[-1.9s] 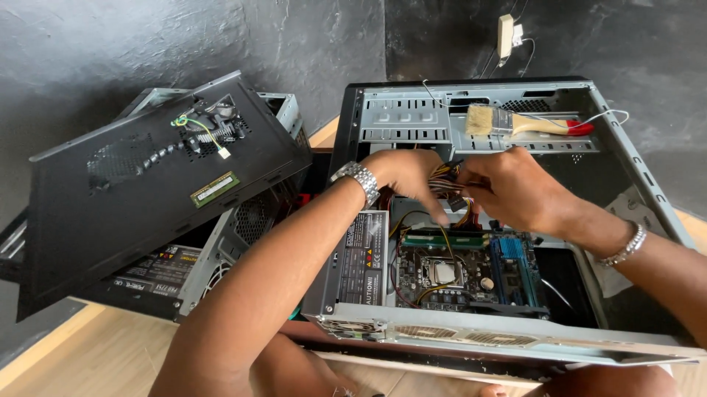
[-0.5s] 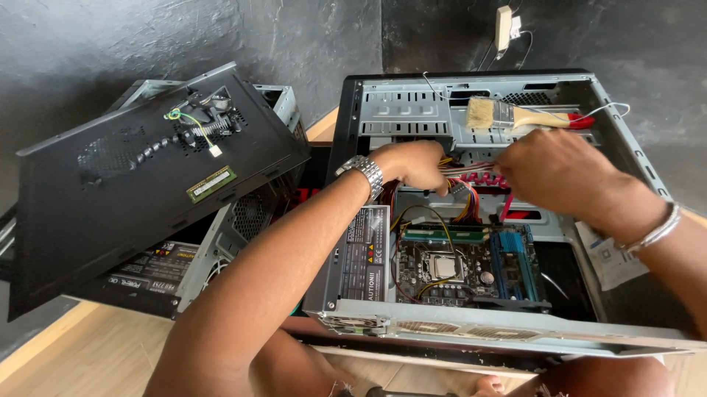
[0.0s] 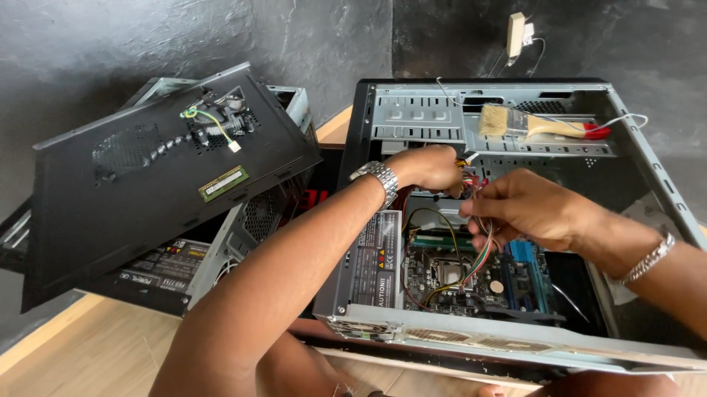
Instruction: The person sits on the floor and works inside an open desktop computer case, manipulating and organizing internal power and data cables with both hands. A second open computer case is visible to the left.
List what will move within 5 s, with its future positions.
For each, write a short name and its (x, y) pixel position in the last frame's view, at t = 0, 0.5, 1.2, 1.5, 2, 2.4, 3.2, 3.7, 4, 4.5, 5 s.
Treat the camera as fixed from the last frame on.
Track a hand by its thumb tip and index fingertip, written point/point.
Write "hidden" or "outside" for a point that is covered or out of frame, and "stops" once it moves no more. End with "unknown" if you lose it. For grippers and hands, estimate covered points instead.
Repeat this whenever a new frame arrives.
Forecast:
bundle of multicolored power cables: (472, 187) (467, 177) (464, 170) (465, 177) (456, 171) (465, 167) (458, 172) (446, 189) (448, 193) (453, 190) (452, 184)
left hand: (459, 192)/(449, 193) (517, 198)/(468, 208) (447, 203)/(437, 198) (437, 201)/(443, 198) (455, 191)/(439, 190) (465, 191)/(446, 185) (454, 208)/(448, 194) (451, 202)/(449, 195) (453, 207)/(442, 200) (444, 209)/(433, 201) (478, 225)/(466, 202)
right hand: (462, 207)/(469, 223) (463, 178)/(456, 204) (460, 173)/(445, 199) (474, 178)/(471, 152) (470, 185)/(471, 175) (451, 219)/(448, 218) (471, 187)/(480, 182) (450, 209)/(449, 149) (457, 182)/(467, 155) (454, 208)/(462, 168) (469, 199)/(459, 158)

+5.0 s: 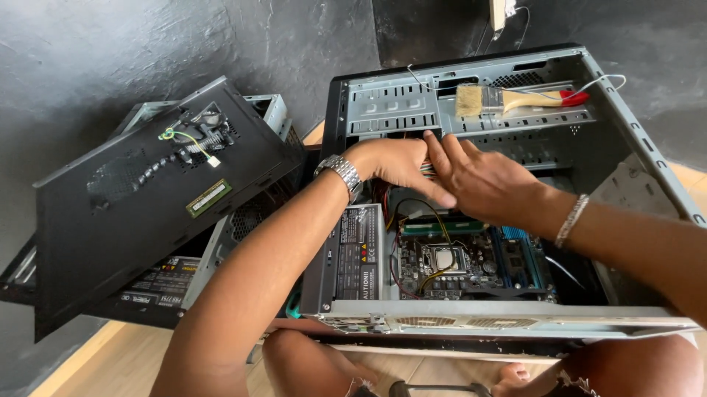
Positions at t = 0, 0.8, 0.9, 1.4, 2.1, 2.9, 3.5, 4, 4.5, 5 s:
bundle of multicolored power cables: (429, 169) (426, 162) (427, 160) (421, 171) (430, 174) (434, 175) (451, 165) stops
thin white tie wire: (567, 97) (567, 97) (567, 97) (567, 97) (567, 97) (567, 97) (567, 97) (570, 96) (493, 45) (602, 173)
left hand: (454, 206)/(446, 184) (424, 190)/(415, 169) (424, 195)/(416, 173) (411, 223)/(451, 188) (433, 181)/(428, 182) (423, 167)/(416, 175) (431, 173)/(429, 177) (424, 170)/(418, 182) stops
right hand: (449, 181)/(433, 142) (434, 167)/(425, 169) (434, 172)/(429, 172) (431, 173)/(437, 179) (429, 195)/(439, 141) (448, 173)/(452, 169) (439, 194)/(434, 154) (416, 84)/(438, 85) (492, 43)/(494, 37) (485, 222)/(471, 221)

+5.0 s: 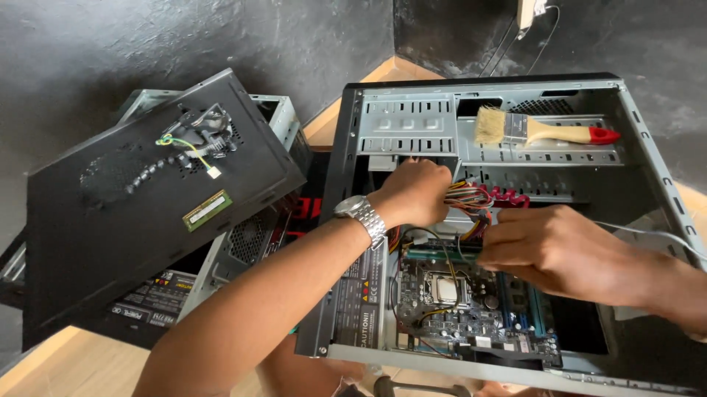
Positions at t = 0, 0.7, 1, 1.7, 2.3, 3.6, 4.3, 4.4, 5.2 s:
bundle of multicolored power cables: (466, 197) (464, 197) (462, 193) (467, 196) (459, 192) (454, 188) (451, 195) (450, 193) (457, 194)
thin white tie wire: (624, 228) (580, 226) (582, 239) (481, 161) (598, 163) (596, 139) (595, 140) (597, 142) (621, 173)
left hand: (434, 200)/(431, 211) (436, 205)/(431, 206) (431, 200)/(425, 206) (437, 202)/(446, 183) (437, 203)/(441, 179) (476, 213)/(452, 197) (461, 163)/(458, 191) (454, 161)/(452, 185) (445, 170)/(446, 179)
right hand: (495, 272)/(480, 270) (466, 235)/(474, 236) (465, 229)/(470, 233) (481, 164)/(470, 158) (466, 176)/(471, 184) (448, 142)/(452, 143) (457, 137)/(456, 146) (457, 142)/(454, 150) (462, 173)/(458, 165)

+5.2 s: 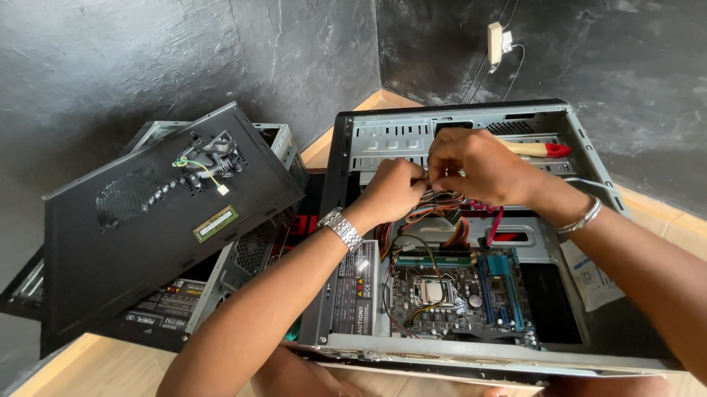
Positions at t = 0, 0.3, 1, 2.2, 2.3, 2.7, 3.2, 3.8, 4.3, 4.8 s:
bundle of multicolored power cables: (437, 204) (436, 200) (439, 207) (443, 215) (447, 215) (446, 209) (441, 204) (441, 206) (437, 205) (438, 196)
thin white tie wire: (569, 180) (553, 156) (562, 194) (579, 206) (580, 206) (579, 204) (516, 187) (439, 215) (432, 203) (429, 183)
left hand: (425, 183)/(427, 192) (426, 182)/(424, 191) (420, 192)/(425, 193) (435, 206)/(427, 212) (437, 212)/(431, 216) (426, 218)/(425, 214) (425, 218)/(422, 202) (430, 220)/(427, 194) (427, 214)/(426, 198) (422, 186)/(425, 190)
right hand: (438, 183)/(434, 176) (430, 179)/(425, 178) (439, 183)/(445, 194) (433, 210)/(438, 217) (433, 208)/(442, 215) (436, 211)/(439, 215) (449, 255)/(434, 249) (441, 250)/(442, 244) (449, 212)/(453, 220) (437, 174)/(446, 178)

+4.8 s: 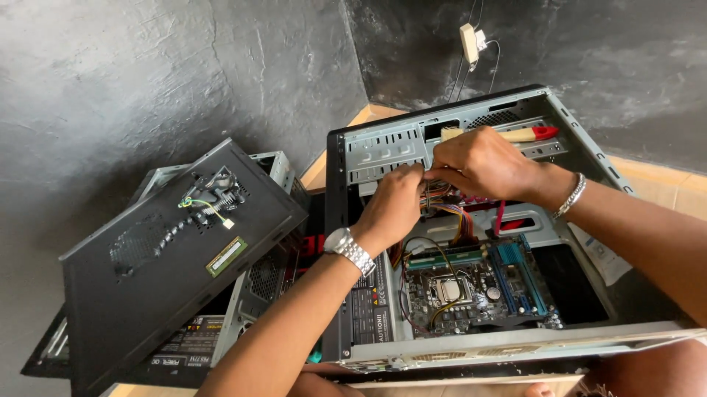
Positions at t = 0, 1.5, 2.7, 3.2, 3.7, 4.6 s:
bundle of multicolored power cables: (437, 193) (447, 210) (439, 205) (436, 201) (432, 207) (448, 202)
thin white tie wire: (426, 182) (434, 193) (435, 198) (428, 203) (431, 204) (436, 199)
left hand: (420, 187)/(424, 190) (423, 220)/(426, 210) (425, 221)/(432, 198) (429, 223)/(420, 196) (428, 189)/(427, 202) (438, 204)/(434, 204)
right hand: (432, 172)/(441, 174) (435, 185)/(446, 184) (471, 190)/(474, 190) (438, 249)/(430, 231) (445, 234)/(443, 237) (434, 184)/(436, 189)

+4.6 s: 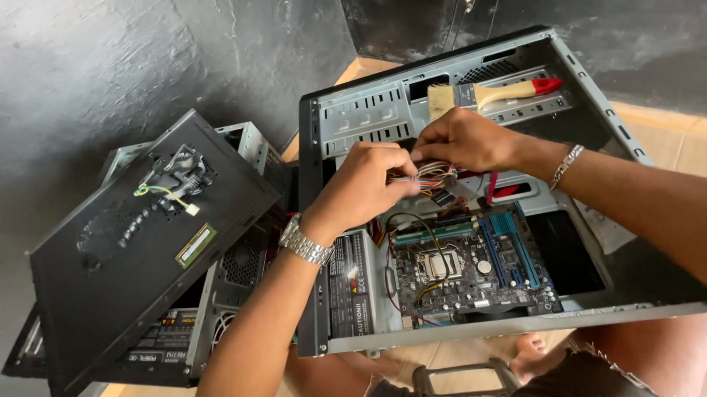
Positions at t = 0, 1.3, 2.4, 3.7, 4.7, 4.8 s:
bundle of multicolored power cables: (431, 176) (419, 172) (402, 169) (425, 190) (401, 173) (401, 173)
thin white tie wire: (418, 174) (409, 173) (397, 167) (416, 189) (402, 163) (402, 162)
left hand: (418, 182)/(412, 183) (410, 190)/(404, 165) (395, 162)/(390, 189) (417, 199)/(417, 188) (398, 171)/(406, 162) (398, 172)/(403, 164)
right hand: (417, 155)/(419, 160) (428, 213)/(416, 205) (422, 148)/(415, 160) (414, 186)/(420, 191) (403, 194)/(408, 190) (404, 194)/(411, 193)

